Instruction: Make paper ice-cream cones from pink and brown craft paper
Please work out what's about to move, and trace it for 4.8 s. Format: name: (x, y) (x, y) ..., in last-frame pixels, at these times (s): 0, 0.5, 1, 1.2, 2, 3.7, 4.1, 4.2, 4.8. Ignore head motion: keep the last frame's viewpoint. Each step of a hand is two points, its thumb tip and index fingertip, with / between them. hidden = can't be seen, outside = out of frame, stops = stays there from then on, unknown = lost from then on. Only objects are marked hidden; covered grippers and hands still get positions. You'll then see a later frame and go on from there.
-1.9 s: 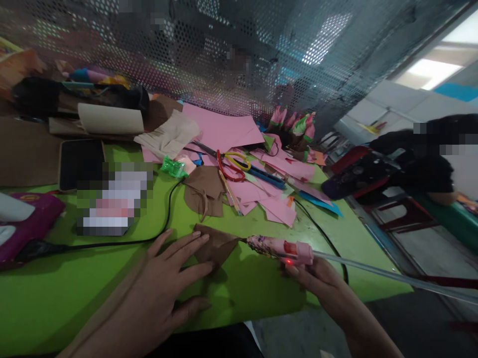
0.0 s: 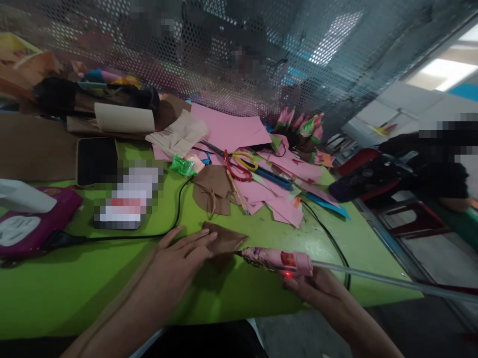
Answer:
pink hot glue gun: (282, 261) (278, 266) (271, 275) (268, 278) (266, 282) hidden hidden (290, 253) (283, 263)
left hand: (192, 259)/(212, 261) (188, 260)/(213, 259) (190, 262)/(214, 259) (190, 262)/(214, 258) (186, 262)/(213, 257) (180, 263)/(213, 258) (180, 263)/(213, 259) (180, 264)/(212, 259) (183, 260)/(213, 257)
right hand: (280, 276)/(260, 254) (277, 281)/(255, 260) (274, 291)/(252, 263) (272, 296)/(251, 268) (270, 300)/(248, 275) unknown

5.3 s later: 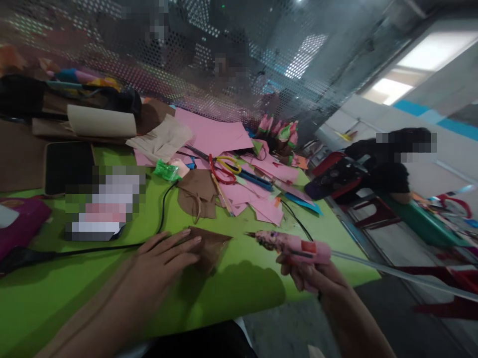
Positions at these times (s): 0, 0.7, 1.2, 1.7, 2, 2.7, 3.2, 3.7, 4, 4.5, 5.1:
pink hot glue gun: (300, 248) (314, 227) stops
left hand: (169, 265)/(198, 260) (182, 267)/(204, 249) (186, 265)/(199, 251) (192, 263)/(203, 255) (194, 261)/(206, 256) (191, 251)/(197, 254) (190, 247)/(193, 254) (190, 248)/(193, 256) (190, 249)/(192, 257) (190, 248)/(193, 257) (187, 246)/(190, 255)
right hand: (295, 258)/(281, 259) (315, 234)/(318, 244) (282, 241)/(274, 236) (243, 238)/(224, 241) (242, 238)/(223, 239) (234, 247)/(225, 238) (228, 244)/(226, 239) (227, 242)/(227, 239) (227, 240)/(227, 239) stops

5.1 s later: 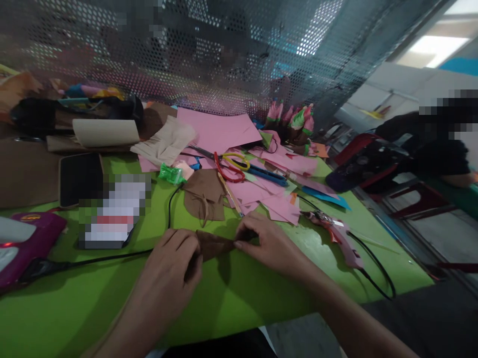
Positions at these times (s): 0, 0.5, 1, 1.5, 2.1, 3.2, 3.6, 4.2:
left hand: (194, 253)/(197, 262) (193, 252)/(198, 258) (192, 254)/(194, 262) (189, 267)/(205, 240) (183, 271)/(203, 250) (179, 275)/(205, 249) (179, 273)/(205, 249) (186, 272)/(201, 246)
right hand: (238, 241)/(239, 241) (241, 240)/(230, 240) (242, 243)/(220, 245) (240, 244)/(219, 245) (241, 248)/(214, 248) (246, 255)/(224, 245) (241, 257)/(220, 246) (236, 258)/(216, 244)

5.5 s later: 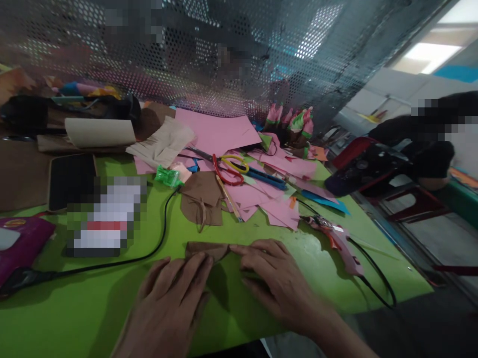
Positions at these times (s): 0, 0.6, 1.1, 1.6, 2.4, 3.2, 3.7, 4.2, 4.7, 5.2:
brown paper cone: (210, 251) (210, 250) (209, 250) (210, 251) (210, 251) (205, 249) (200, 252) (194, 253) stops
left hand: (199, 288)/(212, 260) (199, 287)/(212, 260) (199, 288)/(212, 261) (201, 287)/(212, 259) (202, 289)/(213, 260) (200, 295)/(209, 265) (194, 303)/(202, 276) (191, 305)/(198, 286) (188, 304)/(198, 279) (194, 304)/(200, 279)
right hand: (244, 276)/(243, 274) (242, 278)/(241, 276) (234, 280)/(233, 279) (251, 268)/(251, 268) (248, 271)/(248, 271) (225, 280)/(224, 277) (215, 283)/(212, 277) (200, 287)/(196, 284) (212, 279)/(206, 279) (204, 290)/(200, 285)

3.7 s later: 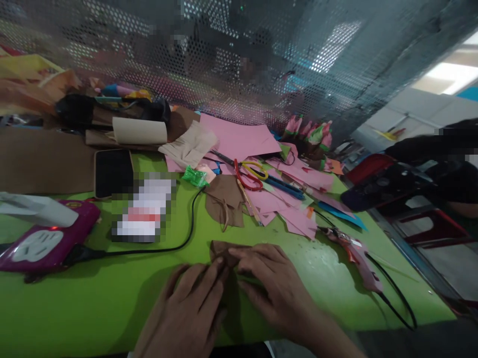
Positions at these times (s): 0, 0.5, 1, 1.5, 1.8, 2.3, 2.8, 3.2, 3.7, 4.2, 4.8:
left hand: (222, 298)/(229, 274) (220, 299)/(224, 282) (219, 297)/(225, 276) (222, 299)/(226, 276) (220, 298)/(226, 275) (219, 300)/(225, 276) (218, 298)/(225, 274) (220, 300)/(226, 270) (220, 300)/(224, 269) (212, 292)/(225, 265) (218, 297)/(225, 265)
right hand: (240, 282)/(238, 276) (227, 284)/(224, 280) (240, 277)/(234, 276) (232, 286)/(228, 282) (226, 287)/(220, 274) (257, 279)/(248, 268) (247, 286)/(239, 274) (265, 278)/(257, 268) (256, 281)/(249, 273) (246, 283)/(236, 271) (240, 283)/(231, 272)

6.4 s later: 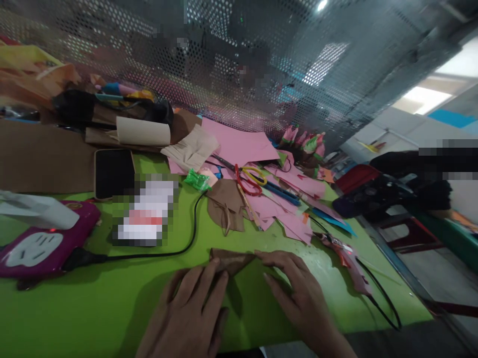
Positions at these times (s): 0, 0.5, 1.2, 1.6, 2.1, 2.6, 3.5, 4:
brown paper cone: (232, 261) (233, 260) (234, 259) (232, 257) (243, 218) (246, 195) (244, 206) (246, 207)
left hand: (223, 305)/(227, 273) (225, 305)/(227, 273) (214, 299)/(229, 264) (216, 298)/(225, 251) (267, 238)/(252, 210) (260, 204)/(251, 194) (241, 218)/(240, 209) (240, 220)/(241, 210)
right hand: (268, 272)/(262, 264) (263, 265)/(254, 253) (251, 264)/(246, 255) (252, 267)/(246, 260) (253, 240)/(252, 234) (271, 208)/(269, 197) (251, 213)/(251, 213) (249, 214)/(252, 216)

